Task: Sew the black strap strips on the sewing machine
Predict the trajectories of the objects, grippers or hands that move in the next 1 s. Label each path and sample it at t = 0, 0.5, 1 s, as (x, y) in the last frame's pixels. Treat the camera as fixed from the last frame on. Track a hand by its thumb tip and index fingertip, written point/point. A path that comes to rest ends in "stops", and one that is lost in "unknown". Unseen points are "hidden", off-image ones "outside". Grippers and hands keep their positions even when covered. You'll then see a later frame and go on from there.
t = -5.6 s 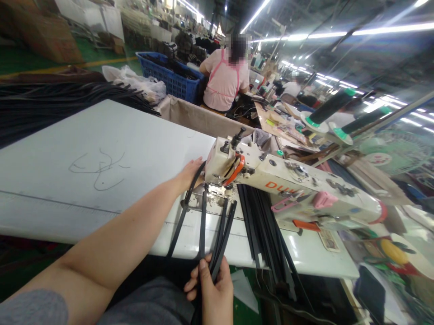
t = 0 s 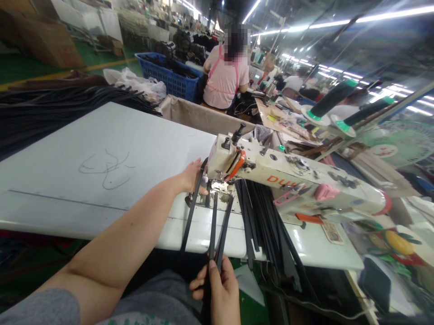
black strap strip: (213, 237) (211, 235) (207, 229)

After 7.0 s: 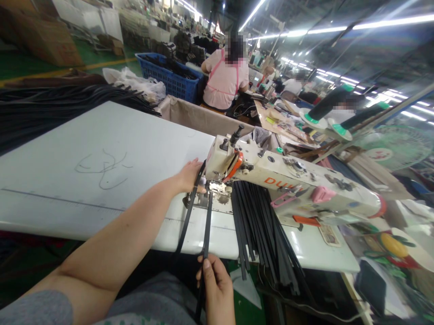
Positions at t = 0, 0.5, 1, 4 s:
right hand: (205, 258)/(196, 259) (206, 256)/(207, 244) (203, 249)/(203, 237) (221, 246)/(221, 253)

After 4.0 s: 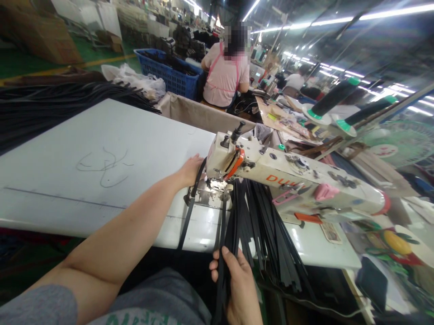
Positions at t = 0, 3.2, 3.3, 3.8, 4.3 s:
bundle of black strap strips: (229, 246) (221, 246) (221, 246) (222, 246) (219, 240)
right hand: (222, 243)/(222, 250) (208, 258)/(207, 261) (210, 257)/(208, 259) (207, 263)/(207, 262) (203, 246)/(205, 252)

